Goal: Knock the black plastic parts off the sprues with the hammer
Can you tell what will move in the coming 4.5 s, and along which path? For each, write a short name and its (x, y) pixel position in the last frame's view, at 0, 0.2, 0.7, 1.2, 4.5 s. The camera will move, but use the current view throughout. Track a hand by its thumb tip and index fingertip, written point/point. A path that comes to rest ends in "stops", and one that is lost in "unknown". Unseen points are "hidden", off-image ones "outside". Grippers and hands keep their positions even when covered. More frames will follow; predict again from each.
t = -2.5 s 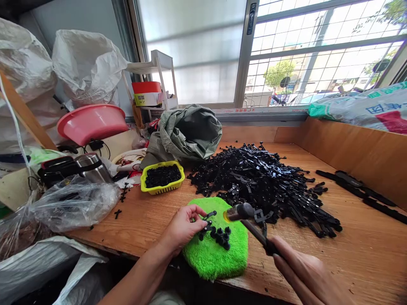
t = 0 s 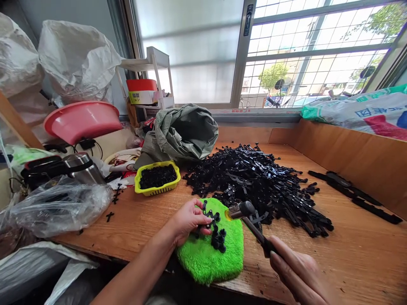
small hammer with yellow and black tips: (252, 227) (238, 234) (250, 229) (251, 225) (264, 231)
left hand: (216, 220)/(204, 210) (217, 221)/(205, 210) (217, 219)/(206, 209) (217, 220)/(205, 210) (215, 220)/(218, 222)
right hand: (275, 259)/(262, 239) (266, 253)/(256, 252) (270, 256)/(256, 240) (274, 255)/(259, 235) (284, 259)/(268, 241)

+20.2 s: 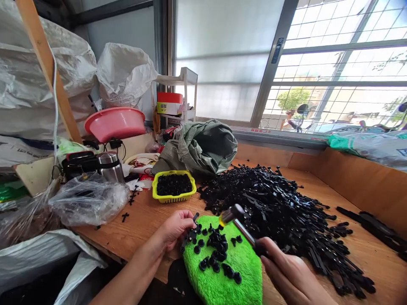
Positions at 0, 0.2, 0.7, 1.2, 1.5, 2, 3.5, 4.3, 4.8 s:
small hammer with yellow and black tips: hidden (229, 221) (223, 219) (231, 225) (226, 227) (228, 216) (241, 240) (225, 238) (226, 241)

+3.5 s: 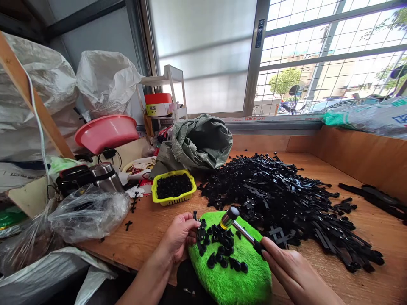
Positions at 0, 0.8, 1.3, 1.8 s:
small hammer with yellow and black tips: (244, 233) (228, 233) (230, 235) (240, 239)
left hand: (202, 224)/(194, 222) (201, 226)/(191, 223) (200, 225)/(190, 224) (194, 220)/(190, 220)
right hand: (263, 249)/(258, 260) (250, 251)/(248, 260) (252, 251)/(249, 260) (263, 267)/(249, 254)

